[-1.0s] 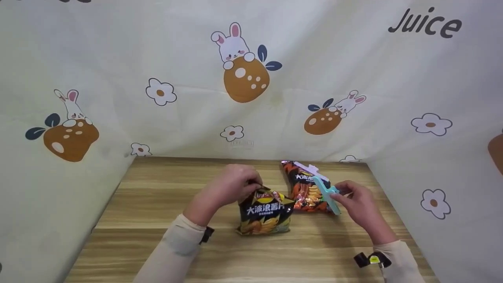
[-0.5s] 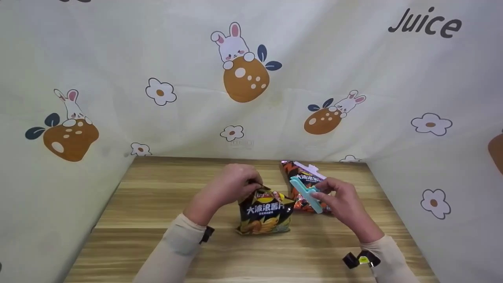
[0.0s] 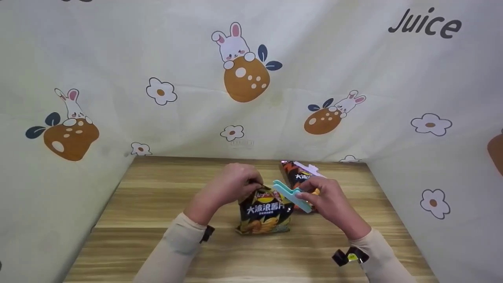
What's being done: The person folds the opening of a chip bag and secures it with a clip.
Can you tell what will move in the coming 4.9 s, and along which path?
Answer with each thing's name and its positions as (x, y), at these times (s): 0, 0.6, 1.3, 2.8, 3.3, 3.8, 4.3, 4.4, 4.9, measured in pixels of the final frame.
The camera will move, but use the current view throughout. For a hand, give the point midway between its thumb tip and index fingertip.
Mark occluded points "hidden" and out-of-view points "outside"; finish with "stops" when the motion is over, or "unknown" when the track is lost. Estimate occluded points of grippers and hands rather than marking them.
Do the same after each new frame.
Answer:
teal bag clip: (292, 196) (285, 196) (284, 196) (285, 196) (281, 193) (277, 191) stops
left hand: (258, 189) (259, 189) (259, 189) (245, 183) (246, 183) (246, 184) (247, 184) (247, 184) (246, 188)
right hand: (293, 196) (285, 196) (284, 195) (285, 195) (280, 191) (276, 189) stops

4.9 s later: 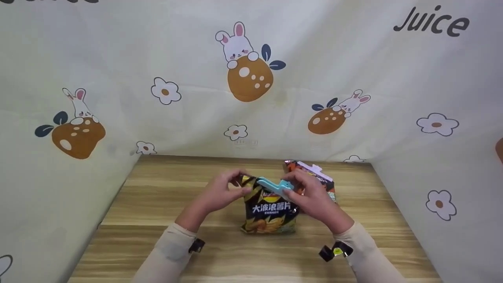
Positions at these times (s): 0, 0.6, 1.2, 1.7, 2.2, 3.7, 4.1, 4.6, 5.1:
black and yellow chip bag: (270, 208) (270, 208) (270, 208) (270, 204) (267, 196) (263, 174) (262, 172) (260, 174) (259, 178)
teal bag clip: (279, 189) (279, 188) (278, 188) (278, 182) (278, 173) (267, 149) (267, 148) (264, 152) (263, 157)
left hand: (249, 187) (253, 217) (256, 225) (256, 222) (252, 217) (245, 189) (244, 186) (243, 191) (242, 194)
right hand: (279, 189) (279, 188) (278, 187) (280, 180) (279, 171) (267, 146) (267, 144) (264, 149) (262, 154)

